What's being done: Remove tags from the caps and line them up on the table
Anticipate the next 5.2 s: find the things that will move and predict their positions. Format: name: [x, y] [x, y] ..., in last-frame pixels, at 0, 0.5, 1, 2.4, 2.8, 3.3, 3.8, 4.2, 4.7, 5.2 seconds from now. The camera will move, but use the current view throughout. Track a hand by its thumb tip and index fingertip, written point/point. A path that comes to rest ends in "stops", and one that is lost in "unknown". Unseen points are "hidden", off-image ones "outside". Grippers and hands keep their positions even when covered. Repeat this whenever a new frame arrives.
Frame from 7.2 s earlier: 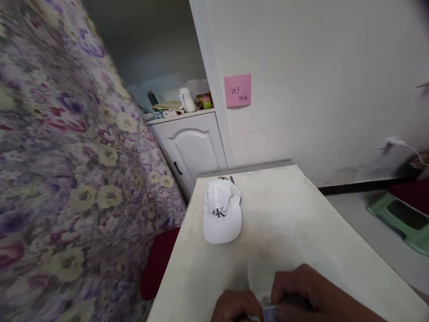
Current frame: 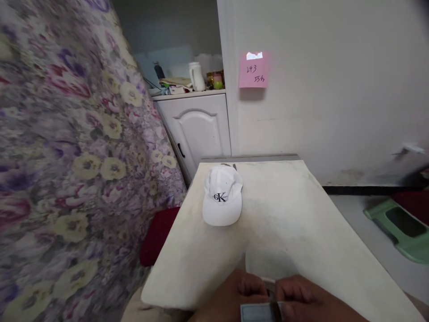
light blue denim cap: [268, 284] [266, 284] [268, 284] [268, 286] [269, 276] [273, 282] [284, 290] [288, 303] [293, 314] outside
left hand: [273, 308]/[263, 316] [270, 299]/[255, 310] [270, 317]/[268, 318] unknown
right hand: [282, 312]/[291, 319] [275, 307]/[289, 319] [287, 318]/outside outside [279, 316]/[290, 321] [305, 316]/[293, 309] [329, 321]/[309, 314] outside outside outside

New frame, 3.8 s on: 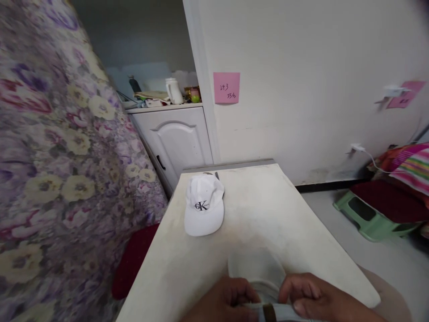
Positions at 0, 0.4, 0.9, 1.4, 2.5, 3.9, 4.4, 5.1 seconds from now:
light blue denim cap: [260, 286] [263, 298] [268, 307] outside [265, 317] [270, 309] [270, 308] [266, 302]
left hand: outside/[260, 315] outside/[268, 320] outside outside outside outside outside outside
right hand: [296, 306]/[283, 304] outside/[278, 320] outside outside outside outside outside outside

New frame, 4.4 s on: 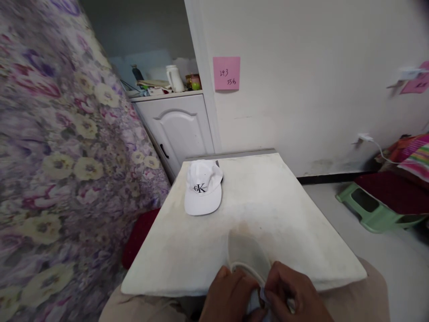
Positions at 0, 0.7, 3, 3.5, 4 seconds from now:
left hand: [269, 309]/[259, 294] [270, 321]/[260, 299] unknown
right hand: [268, 296]/[271, 298] [268, 308]/[271, 304] outside/[272, 318] outside/[275, 316] [269, 317]/[273, 312]

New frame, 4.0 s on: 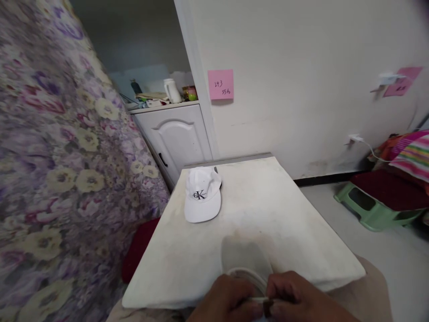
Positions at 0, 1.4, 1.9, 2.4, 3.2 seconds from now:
light blue denim cap: [247, 271] [248, 222] [245, 216] [247, 222] [247, 225]
left hand: [259, 304]/[252, 319] [237, 216]/[236, 215] unknown
right hand: [272, 317]/[276, 312] [269, 226]/[265, 214] [270, 208]/[252, 213] [267, 207]/[251, 206] [265, 211]/[255, 211]

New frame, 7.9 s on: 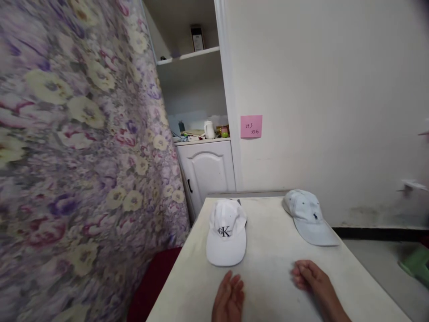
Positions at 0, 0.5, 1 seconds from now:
left hand: [233, 282]/[231, 275] [222, 275]/[221, 266] [221, 262]/[221, 256]
right hand: [298, 266]/[297, 268] [288, 271]/[288, 275] [287, 271]/[287, 274]

